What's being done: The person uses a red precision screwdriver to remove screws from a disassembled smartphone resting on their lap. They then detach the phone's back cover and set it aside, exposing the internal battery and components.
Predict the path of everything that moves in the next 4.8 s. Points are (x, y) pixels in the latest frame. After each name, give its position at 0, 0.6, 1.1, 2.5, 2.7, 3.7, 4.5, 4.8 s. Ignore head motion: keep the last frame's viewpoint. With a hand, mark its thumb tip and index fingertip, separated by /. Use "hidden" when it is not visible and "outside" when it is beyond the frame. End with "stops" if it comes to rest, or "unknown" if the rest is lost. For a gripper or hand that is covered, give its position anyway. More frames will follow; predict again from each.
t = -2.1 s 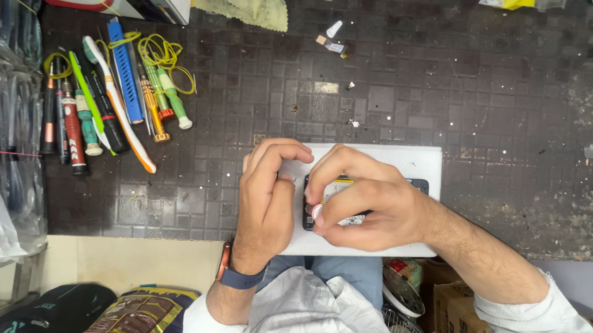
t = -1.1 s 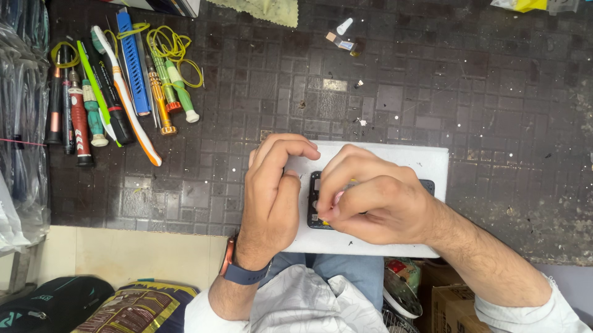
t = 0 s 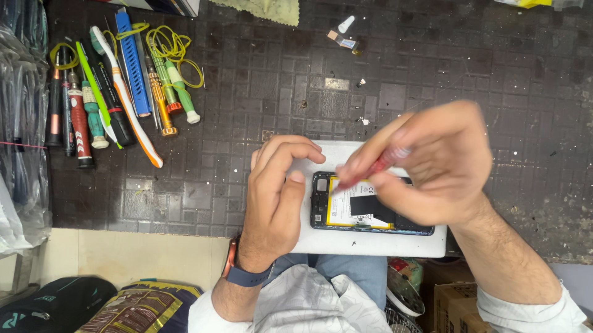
red precision screwdriver: (372, 168) (338, 201) (333, 212) (335, 207) (352, 210) (328, 221) (330, 221) (333, 217)
left hand: (299, 176)/(315, 158) (291, 174)/(311, 157) (290, 173)/(310, 156) (291, 176)/(312, 158) (291, 178)/(312, 158) (287, 176)/(304, 148) (290, 178)/(308, 153) (288, 178)/(308, 153)
right hand: (380, 167)/(403, 138) (336, 212)/(339, 190) (330, 224)/(336, 199) (339, 207)/(343, 201) (331, 224)/(334, 207) (334, 220)/(330, 216) (325, 249)/(330, 234) (338, 218)/(342, 216)

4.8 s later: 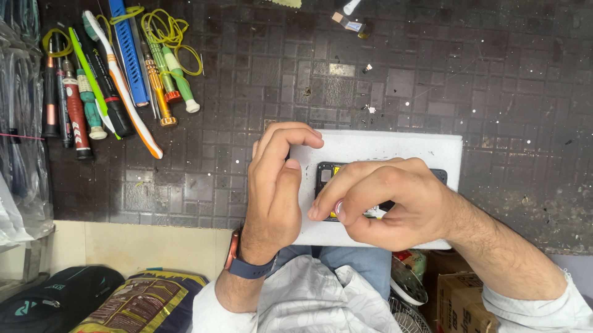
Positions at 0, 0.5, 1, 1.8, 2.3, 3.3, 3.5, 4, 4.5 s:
red precision screwdriver: (339, 209) (334, 219) (331, 210) (334, 213) (342, 220) (340, 206) (336, 209) (373, 179) (340, 200)
left hand: (291, 168)/(313, 142) (291, 167)/(313, 143) (293, 158)/(314, 142) (296, 151)/(313, 141) (292, 149)/(311, 140) (275, 151)/(310, 142) (277, 150)/(311, 145) (301, 151)/(317, 147) (302, 159)/(318, 147)
right hand: (344, 210)/(349, 209) (337, 228)/(343, 228) (331, 218)/(339, 217) (335, 223)/(340, 220) (347, 225)/(361, 228) (342, 212)/(349, 217) (334, 221)/(341, 214) (363, 197)/(382, 179) (343, 213)/(355, 197)

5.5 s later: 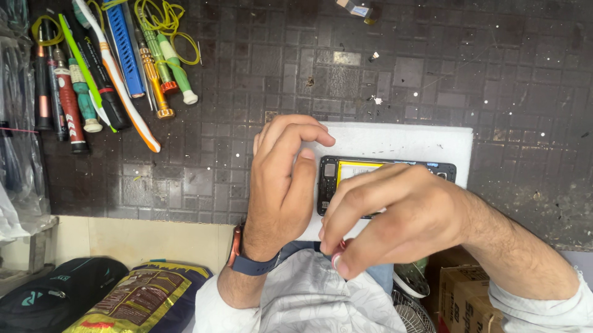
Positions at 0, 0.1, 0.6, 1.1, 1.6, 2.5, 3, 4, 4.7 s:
red precision screwdriver: (338, 256) (341, 259) (343, 258) (341, 252) (338, 232) (344, 224) (340, 235) (346, 244) (347, 243)
right hand: (352, 279)/(350, 268) (351, 282)/(354, 272) (352, 283)/(353, 269) (346, 285)/(336, 271) (343, 245)/(350, 235) (338, 246)/(352, 240) (347, 255)/(349, 249) (353, 253)/(358, 256) (351, 261)/(364, 256)

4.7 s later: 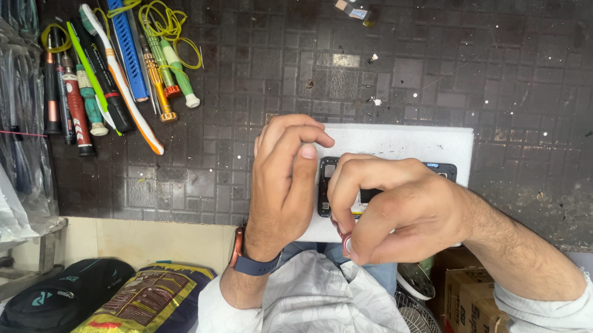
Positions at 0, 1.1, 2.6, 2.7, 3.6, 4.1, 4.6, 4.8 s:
red precision screwdriver: (347, 242) (341, 250) (342, 225) (341, 227) (338, 237) (342, 239) (383, 159) (391, 128)
left hand: (309, 146)/(324, 141) (313, 146)/(325, 139) (311, 146)/(325, 142) (313, 147)/(325, 142) (314, 147)/(324, 140) (314, 146)/(324, 141) (329, 163)/(340, 151) (339, 164)/(337, 147)
right hand: (351, 261)/(363, 255) (351, 254)/(360, 258) (356, 227)/(355, 226) (342, 239)/(351, 238) (346, 250)/(355, 247) (346, 248)/(357, 248) (395, 164)/(427, 144) (409, 117)/(459, 94)

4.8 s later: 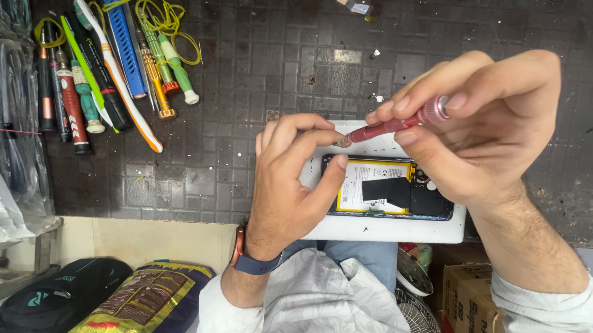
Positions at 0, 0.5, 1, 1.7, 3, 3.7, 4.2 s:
red precision screwdriver: (394, 124) (424, 133) (358, 206) (359, 211) (344, 239) (348, 226) (340, 229)
left hand: (341, 161)/(339, 144) (338, 151)/(342, 141) (347, 156)/(342, 142) (344, 154)/(343, 142) (375, 109)/(377, 98) (376, 102)/(376, 95) (384, 108)/(383, 98)
right hand: (413, 113)/(463, 90) (428, 125)/(479, 97) (361, 215)/(371, 207) (361, 222)/(368, 218) (347, 266)/(346, 253) (343, 249)/(350, 236) (335, 250)/(334, 240)

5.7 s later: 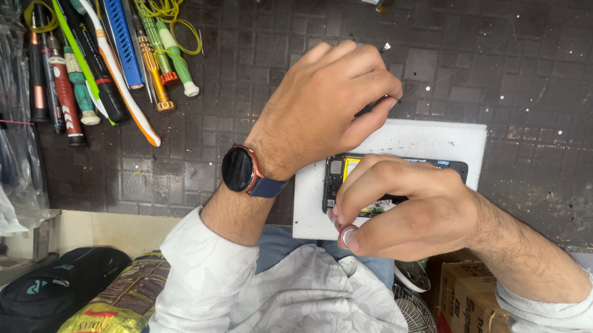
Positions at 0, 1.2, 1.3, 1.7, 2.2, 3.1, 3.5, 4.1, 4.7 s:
red precision screwdriver: (347, 235) (348, 232) (346, 234) (346, 237) (349, 229) (342, 223) (418, 178) (491, 51) (491, 54)
left hand: (389, 107)/(391, 95) (388, 109)/(390, 97) (387, 107)/(389, 96) (387, 106)/(389, 95) (388, 106)/(390, 94) (387, 107)/(388, 98) (383, 103)/(386, 94) (390, 104)/(388, 82) (388, 96)/(383, 88)
right hand: (341, 248)/(350, 243) (341, 243)/(348, 246) (342, 247)/(352, 246) (340, 250)/(351, 240) (343, 244)/(354, 239) (340, 236)/(343, 233) (409, 189)/(431, 177) (497, 69)/(515, 47) (508, 48)/(509, 44)

